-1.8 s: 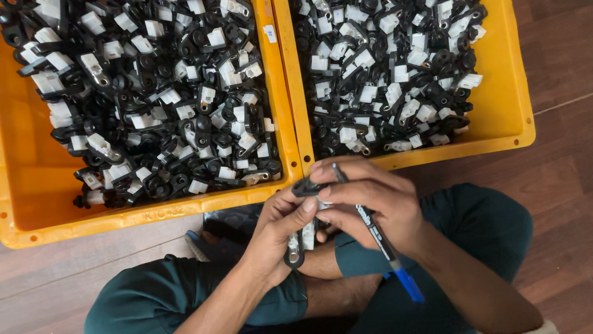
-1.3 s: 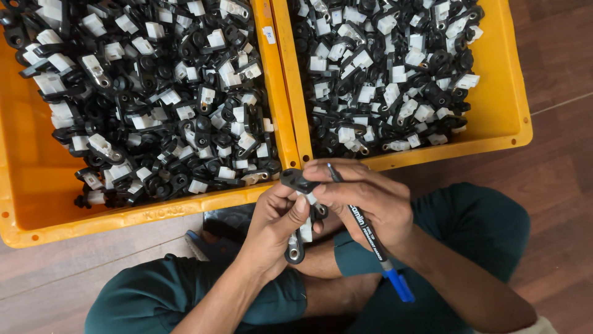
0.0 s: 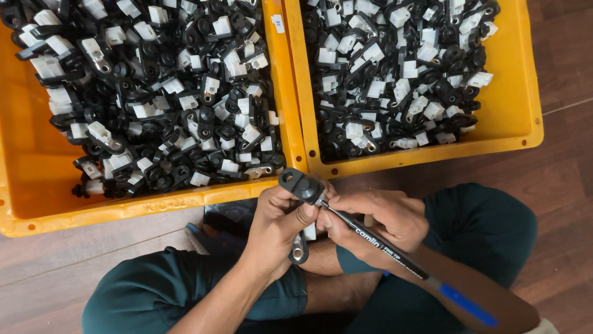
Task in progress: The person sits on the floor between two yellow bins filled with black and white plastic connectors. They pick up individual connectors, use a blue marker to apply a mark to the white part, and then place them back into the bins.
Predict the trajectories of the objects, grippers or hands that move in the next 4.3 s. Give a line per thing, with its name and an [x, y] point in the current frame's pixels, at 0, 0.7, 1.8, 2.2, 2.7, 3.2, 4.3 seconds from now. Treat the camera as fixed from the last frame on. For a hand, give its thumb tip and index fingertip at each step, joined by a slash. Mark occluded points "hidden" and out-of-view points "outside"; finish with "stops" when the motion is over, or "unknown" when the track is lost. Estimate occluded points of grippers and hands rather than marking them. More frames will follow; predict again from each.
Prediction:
blue-capped marker pen: [408, 264] [398, 243] [422, 256] [430, 229] [469, 208] [400, 239] [391, 242]
black and white plastic connector: [303, 188] [323, 198] [318, 205] [349, 175] hidden hidden hidden
black and white plastic connector: hidden hidden hidden [330, 221] [320, 205] [323, 207] [317, 189]
black and white plastic connector: [297, 249] [297, 257] [291, 250] [296, 250] [284, 243] [285, 250] [297, 255]
black and white plastic connector: [309, 231] [317, 241] [307, 237] [317, 238] [304, 229] [307, 234] [310, 238]
left hand: [318, 204]/[325, 199] [313, 208]/[341, 205] [309, 188]/[329, 211] [305, 186]/[336, 203] [285, 177]/[316, 164] [300, 190]/[313, 156] [326, 212]/[336, 199]
right hand: [324, 215]/[331, 197] [328, 221]/[336, 186] [342, 199]/[350, 180] [359, 183]/[354, 167] [400, 142]/[401, 126] [325, 227]/[313, 192] [330, 197]/[328, 183]

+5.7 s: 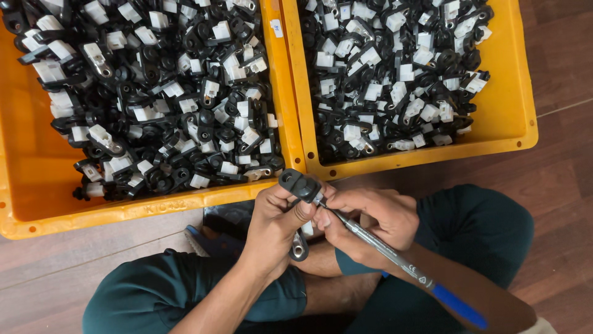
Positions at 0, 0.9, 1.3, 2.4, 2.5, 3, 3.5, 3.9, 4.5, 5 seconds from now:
blue-capped marker pen: [403, 264] [410, 235] [403, 256] [528, 189] [502, 202] [368, 243] [339, 278] [402, 240] [393, 244] [403, 264]
black and white plastic connector: [302, 187] [328, 215] [310, 197] [431, 83] hidden hidden hidden hidden hidden hidden
black and white plastic connector: [297, 246] [295, 264] [289, 249] [284, 227] [283, 227] [291, 246] [292, 234] [342, 198] [323, 191] [301, 184]
black and white plastic connector: [308, 228] [316, 251] [305, 235] [297, 200] [297, 199] [292, 205] [283, 196] [277, 191] [310, 210] [308, 224]
left hand: [315, 199]/[324, 194] [311, 202]/[335, 217] [305, 187]/[323, 213] [260, 161]/[303, 181] [265, 163]/[307, 171] [272, 168]/[305, 171] [251, 169]/[285, 178] [297, 181]/[302, 176] [335, 210]/[338, 204] [307, 197]/[320, 192]
right hand: [325, 216]/[335, 201] [340, 202]/[321, 182] [337, 214]/[342, 194] [507, 105]/[551, 83] [473, 125]/[500, 106] [307, 234]/[308, 193] [286, 256]/[283, 244] [338, 211]/[351, 194] [336, 196]/[339, 185] [340, 213]/[342, 195]

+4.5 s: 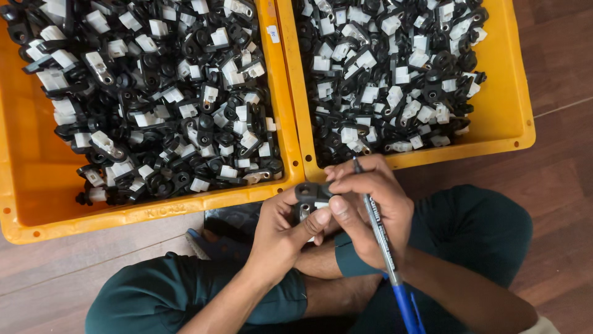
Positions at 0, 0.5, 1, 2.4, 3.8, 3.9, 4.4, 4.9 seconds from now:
blue-capped marker pen: [385, 246] [393, 266] [396, 267] [393, 258] [458, 204] [409, 228] [353, 238] [392, 238]
black and white plastic connector: [315, 195] [293, 188] [296, 193] [316, 221] [389, 58] [396, 62] stops
black and white plastic connector: [304, 213] [302, 228] [302, 233] [299, 242] [300, 203] [299, 198] [311, 178] [315, 191]
left hand: [328, 213]/[332, 207] [301, 201]/[313, 196] [305, 205]/[318, 200] [304, 201]/[322, 225] [257, 177]/[307, 173] [253, 174]/[303, 168] [301, 186]/[308, 185] [321, 212]/[328, 203]
right hand: [328, 200]/[332, 188] [332, 216]/[334, 198] [319, 217]/[328, 201] [335, 201]/[329, 178] [422, 124]/[436, 106] [349, 177]/[353, 159] [314, 195]/[314, 182] [332, 201]/[342, 176]

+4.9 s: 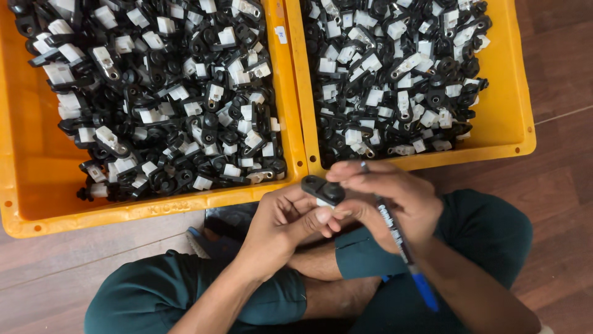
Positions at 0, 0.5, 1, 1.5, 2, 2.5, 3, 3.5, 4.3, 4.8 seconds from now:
blue-capped marker pen: [398, 238] [408, 265] [407, 265] [410, 265] [404, 240] [399, 267] [408, 267] [433, 221] [547, 187] [528, 191]
black and white plastic connector: [322, 191] [301, 188] [306, 190] [306, 193] [335, 200] [311, 206] [313, 208] [363, 167] hidden hidden
left hand: [327, 212]/[334, 203] [312, 203]/[321, 195] [317, 206]/[325, 196] [315, 209]/[325, 203] [313, 203]/[339, 197] [302, 186]/[318, 214] [309, 193]/[317, 222] [289, 185]/[321, 200] [257, 138]/[266, 97] [256, 121]/[266, 100]
right hand: [339, 201]/[351, 176] [334, 217]/[337, 203] [329, 213]/[338, 197] [331, 219]/[339, 205] [332, 219]/[343, 183] [335, 212]/[340, 191] [338, 207]/[345, 192] [369, 175]/[377, 153] [517, 107]/[557, 80] [486, 119]/[521, 93]

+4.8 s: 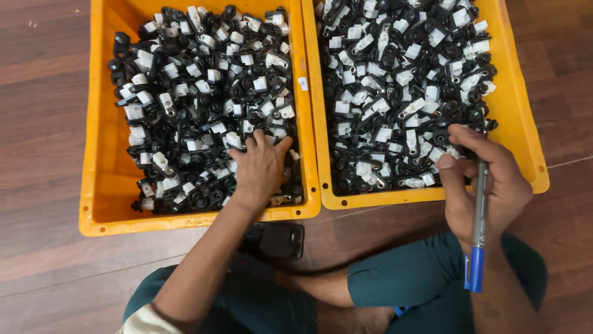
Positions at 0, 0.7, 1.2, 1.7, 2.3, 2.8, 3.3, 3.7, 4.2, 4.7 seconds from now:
blue-capped marker pen: [480, 209] [465, 212] [460, 216] [456, 217] [398, 250] [363, 252] [376, 257] [407, 250] [422, 242] [410, 246]
handful of black and white connectors: hidden hidden [247, 155] [233, 145] [242, 174] [297, 206] [285, 205] [291, 210] [305, 220] [321, 236]
black and white plastic connector: hidden hidden hidden hidden hidden [330, 214] [335, 217] [346, 214] [355, 199] [343, 201]
left hand: [276, 158]/[284, 142] [272, 172]/[265, 152] [266, 156]/[268, 156] [243, 143]/[233, 136] [212, 161]/[226, 160] [271, 195]/[291, 185] [260, 193]/[274, 177] [276, 199]/[279, 191] [287, 198]/[298, 210] [327, 219]/[340, 213]
right hand: [442, 152]/[460, 132] [429, 158]/[440, 139] [424, 159]/[430, 143] [421, 163]/[425, 148] [343, 211]/[345, 181] [320, 223]/[320, 200] [327, 226]/[334, 201] [350, 220]/[352, 195] [371, 196]/[361, 183] [355, 215]/[364, 188]

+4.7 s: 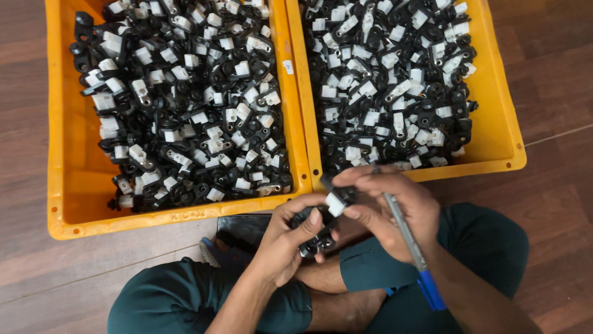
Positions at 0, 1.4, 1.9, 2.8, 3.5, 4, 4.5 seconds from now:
blue-capped marker pen: [410, 239] [385, 271] [386, 265] [394, 235] [384, 247] [385, 266] [399, 248]
handful of black and white connectors: [313, 232] [308, 231] [305, 231] [311, 237] [312, 248] stops
black and white plastic connector: [337, 196] [299, 201] [297, 202] [326, 209] [319, 222] [311, 216] [318, 222]
left hand: [320, 214]/[332, 206] [309, 214]/[320, 190] [307, 216]/[317, 197] [289, 199]/[326, 213] [307, 206]/[339, 216] [300, 201]/[328, 209] [305, 207]/[333, 213]
right hand: [351, 210]/[359, 181] [318, 224]/[328, 209] [316, 223]/[323, 210] [333, 224]/[340, 181] [332, 203]/[325, 187] [320, 224]/[328, 208] [343, 202]/[342, 182]

